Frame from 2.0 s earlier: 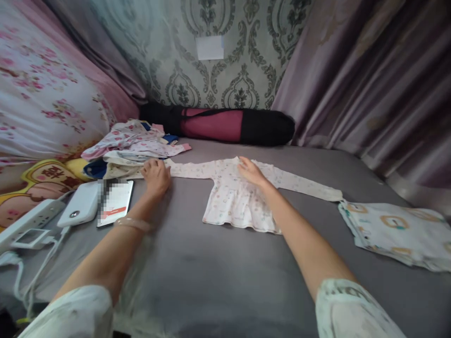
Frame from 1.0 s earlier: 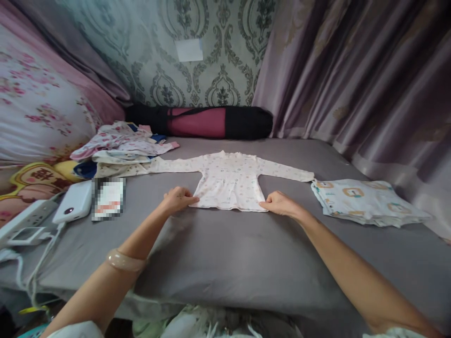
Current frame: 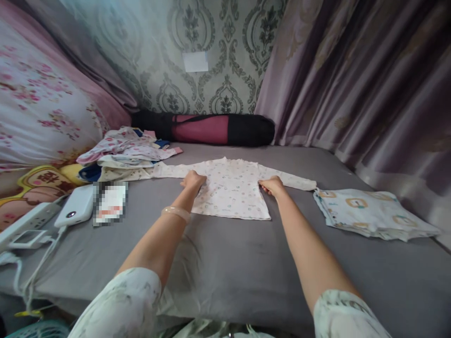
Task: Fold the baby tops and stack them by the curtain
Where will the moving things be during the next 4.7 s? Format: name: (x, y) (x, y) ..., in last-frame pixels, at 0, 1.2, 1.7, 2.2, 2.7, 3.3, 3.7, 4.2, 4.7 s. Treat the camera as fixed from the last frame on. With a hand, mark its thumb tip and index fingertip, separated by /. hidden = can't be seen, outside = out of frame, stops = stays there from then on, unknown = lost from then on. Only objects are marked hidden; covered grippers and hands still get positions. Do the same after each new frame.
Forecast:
left hand: (206, 178)/(199, 178) (206, 178)/(205, 173) (204, 181)/(209, 178) (208, 180)/(210, 177) (224, 190)/(221, 180) (219, 203)/(217, 189) (226, 196)/(221, 189) (228, 191)/(224, 181) (229, 191)/(224, 180)

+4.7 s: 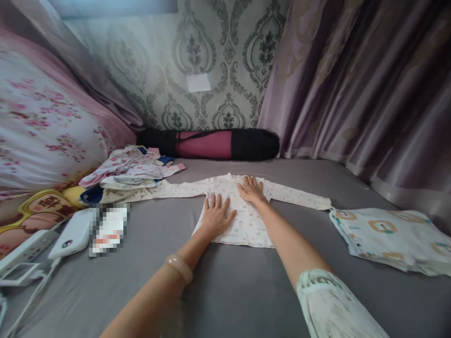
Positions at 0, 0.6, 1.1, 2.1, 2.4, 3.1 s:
right hand: (240, 184)/(245, 177) (219, 180)/(224, 174) (236, 175)/(240, 170) (316, 202)/(315, 197) (321, 203)/(320, 198) (291, 168)/(293, 169)

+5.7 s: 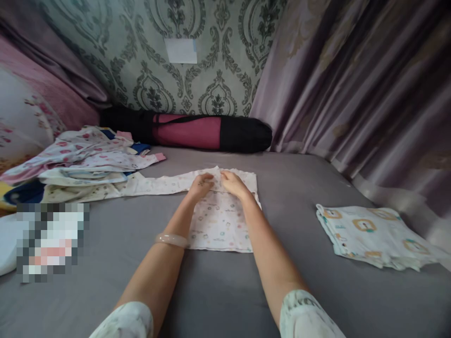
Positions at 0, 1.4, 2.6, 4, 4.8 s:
left hand: (213, 182)/(214, 175) (214, 181)/(216, 175) (213, 184)/(212, 179) (135, 184)/(127, 184) (136, 163)/(133, 162)
right hand: (223, 176)/(217, 175) (222, 176)/(225, 168) (235, 179)/(243, 172) (193, 185)/(197, 174) (187, 189)/(196, 174)

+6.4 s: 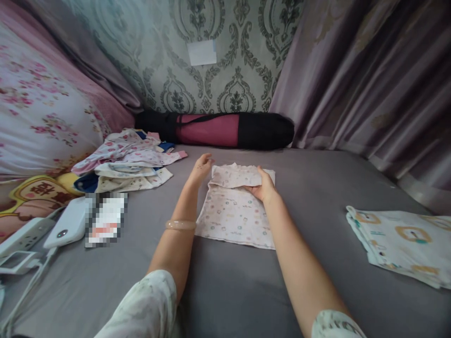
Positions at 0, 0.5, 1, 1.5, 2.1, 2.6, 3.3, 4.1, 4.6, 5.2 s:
right hand: (256, 167)/(248, 168) (259, 177)/(261, 164) (266, 179)/(270, 167) (235, 181)/(233, 172) (248, 179)/(253, 171) (257, 179)/(264, 172) (255, 179)/(259, 170) (251, 177)/(251, 169) (252, 177)/(253, 169) (246, 176)/(250, 168)

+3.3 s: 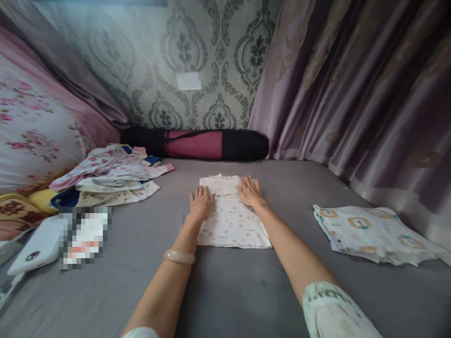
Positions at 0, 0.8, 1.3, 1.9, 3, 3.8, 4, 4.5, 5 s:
left hand: (213, 194)/(207, 188) (219, 200)/(214, 191) (219, 201)/(215, 191) (219, 199)/(215, 190) (217, 202)/(212, 193) (191, 190)/(193, 183) (191, 186)/(193, 182) (200, 183)/(203, 180) (213, 197)/(211, 189)
right hand: (239, 187)/(242, 180) (235, 185)/(235, 179) (236, 186)/(237, 178) (231, 185)/(234, 177) (213, 184)/(217, 178) (200, 187)/(204, 179) (196, 189)/(198, 181) (204, 180)/(207, 174) (213, 184)/(216, 178)

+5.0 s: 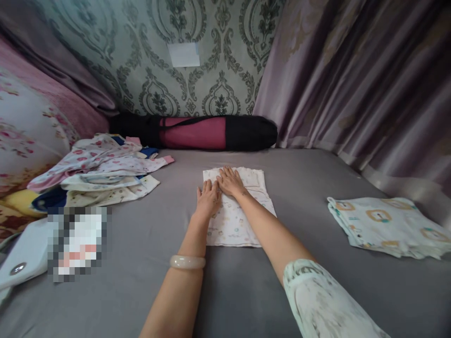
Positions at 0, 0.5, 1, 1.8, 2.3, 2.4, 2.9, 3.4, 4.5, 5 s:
white patterned long-sleeve baby top: (236, 205) (236, 204) (236, 203) (237, 204) (239, 210) (238, 210) (237, 208) (239, 211) (236, 188) (235, 184)
left hand: (220, 192)/(216, 182) (223, 190)/(220, 180) (226, 192)/(220, 182) (230, 202)/(225, 189) (237, 252)/(235, 243) (237, 250)/(233, 246) (223, 242)/(225, 238) (193, 240)/(207, 233) (202, 178)/(203, 181) (206, 170)/(205, 170)
right hand: (218, 177)/(221, 169) (236, 175)/(241, 166) (245, 175)/(247, 169) (252, 209)/(248, 194) (248, 256)/(239, 241) (246, 255)/(240, 244) (271, 231)/(260, 232) (292, 233)/(269, 228) (268, 178)/(267, 183) (267, 172)/(266, 172)

